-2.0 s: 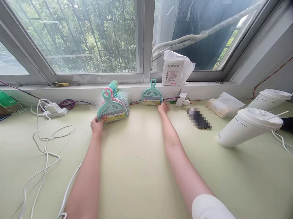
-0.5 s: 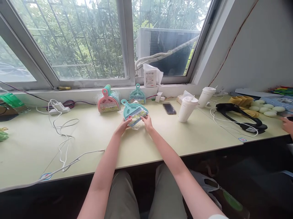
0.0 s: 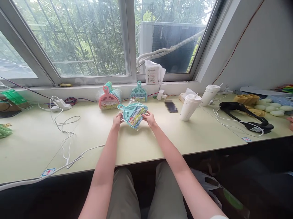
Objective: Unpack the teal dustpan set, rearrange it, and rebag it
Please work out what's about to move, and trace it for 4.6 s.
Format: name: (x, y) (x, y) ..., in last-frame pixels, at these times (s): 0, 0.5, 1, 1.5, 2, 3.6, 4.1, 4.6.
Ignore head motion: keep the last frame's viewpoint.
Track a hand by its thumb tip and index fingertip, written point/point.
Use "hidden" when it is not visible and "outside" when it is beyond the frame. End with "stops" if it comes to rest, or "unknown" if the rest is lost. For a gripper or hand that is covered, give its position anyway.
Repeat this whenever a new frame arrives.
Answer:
teal dustpan: (133, 114) (131, 116) (137, 115) (137, 113) (132, 114) (128, 120) (128, 121) (141, 125)
small teal brush with blue bristles: (132, 113) (129, 116) (136, 114) (136, 112) (131, 114) (151, 123) (154, 125) (147, 121)
colorful paper label card: (138, 117) (135, 119) (143, 115) (140, 116) (155, 119) (161, 118) stops
clear plastic bag: (132, 114) (125, 112) (109, 117) (94, 123) stops
left hand: (121, 111)/(124, 113) (113, 110)/(112, 110) (99, 118)/(97, 117) (130, 113)/(131, 113) (122, 111)/(125, 112) (118, 115)/(120, 118) (119, 117)/(119, 120) (134, 122)/(132, 125)
right hand: (141, 114)/(143, 111) (138, 115)/(138, 112) (146, 113)/(146, 110) (144, 114)/(144, 112) (160, 112)/(162, 110) (153, 116)/(153, 117) (151, 119)/(152, 116) (145, 117)/(145, 113)

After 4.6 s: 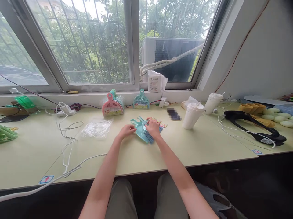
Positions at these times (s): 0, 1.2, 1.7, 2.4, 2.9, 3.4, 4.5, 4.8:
teal dustpan: (143, 132) (150, 130) (143, 125) (131, 120) (135, 121) (138, 120) (139, 119) (143, 118)
small teal brush with blue bristles: (150, 128) (148, 128) (143, 124) (130, 120) (135, 120) (137, 119) (138, 118) (142, 117)
colorful paper label card: (163, 125) (163, 125) (163, 125) (146, 130) (143, 128) (142, 127) (142, 122) (146, 121)
clear plastic bag: (96, 129) (96, 129) (96, 129) (96, 129) (96, 129) (96, 129) (96, 129) (104, 127)
left hand: (136, 129)/(134, 132) (134, 129)/(137, 130) (141, 126)/(142, 121) (128, 122)/(127, 118) (134, 123)/(131, 117) (138, 126)/(136, 118) (126, 117)/(127, 116) (123, 126)/(125, 123)
right hand: (147, 124)/(147, 120) (145, 129)/(144, 127) (148, 118)/(147, 117) (148, 125)/(149, 121) (147, 121)/(147, 119) (146, 121)/(146, 120) (144, 120)/(146, 119) (148, 120)/(149, 119)

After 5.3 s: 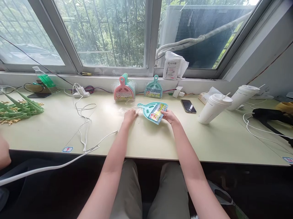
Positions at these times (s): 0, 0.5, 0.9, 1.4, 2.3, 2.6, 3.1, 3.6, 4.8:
teal dustpan: (154, 111) (151, 112) (152, 111) (151, 107) (154, 104) (152, 103) (152, 101) (140, 109) (155, 100)
small teal brush with blue bristles: (152, 111) (150, 111) (150, 109) (150, 106) (153, 103) (151, 102) (152, 100) (140, 108) (154, 99)
colorful paper label card: (158, 113) (155, 114) (155, 112) (154, 109) (156, 108) (155, 108) (155, 107) (145, 113) (158, 106)
clear plastic bag: (128, 111) (128, 107) (132, 102) (139, 96) (144, 96) (144, 98) (146, 97) (141, 101) (155, 101)
left hand: (137, 115)/(137, 115) (133, 108)/(135, 107) (138, 108)/(140, 107) (139, 102)/(129, 96) (144, 105)/(148, 104) (147, 107)/(151, 106) (143, 103)/(149, 103) (143, 107)/(149, 106) (150, 109)/(150, 103)
right hand: (160, 112)/(160, 110) (157, 112)/(157, 110) (157, 112)/(157, 110) (155, 108)/(157, 108) (157, 107)/(158, 106) (156, 107)/(157, 107) (156, 106)/(159, 106) (148, 111)/(148, 110) (159, 105)/(160, 105)

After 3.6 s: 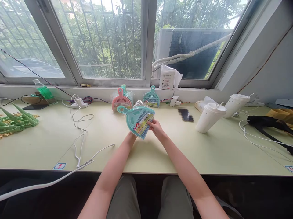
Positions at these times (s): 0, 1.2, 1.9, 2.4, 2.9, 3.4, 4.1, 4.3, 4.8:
teal dustpan: (139, 120) (153, 110) (152, 111) (152, 111) (142, 111) (148, 115) (148, 117) (148, 116) (153, 112)
small teal brush with blue bristles: (138, 119) (152, 109) (152, 110) (151, 110) (142, 110) (147, 114) (148, 116) (147, 115) (153, 111)
colorful paper label card: (144, 124) (155, 116) (155, 118) (154, 117) (145, 116) (150, 121) (150, 122) (149, 122) (152, 118)
clear plastic bag: (140, 112) (153, 111) (152, 113) (152, 113) (143, 114) (148, 118) (149, 119) (148, 118) (153, 114)
left hand: (141, 117)/(147, 116) (149, 119)/(148, 114) (149, 119)/(149, 115) (148, 120)/(148, 115) (138, 118)/(139, 115) (142, 123)/(145, 121) (145, 125)/(145, 121) (144, 126)/(144, 122) (146, 121)/(145, 117)
right hand: (146, 121)/(146, 120) (157, 115)/(158, 114) (155, 118)/(157, 115) (155, 118)/(156, 115) (164, 117)/(165, 112) (160, 116)/(160, 117) (159, 117)/(159, 119) (159, 117)/(159, 116) (162, 119)/(163, 117)

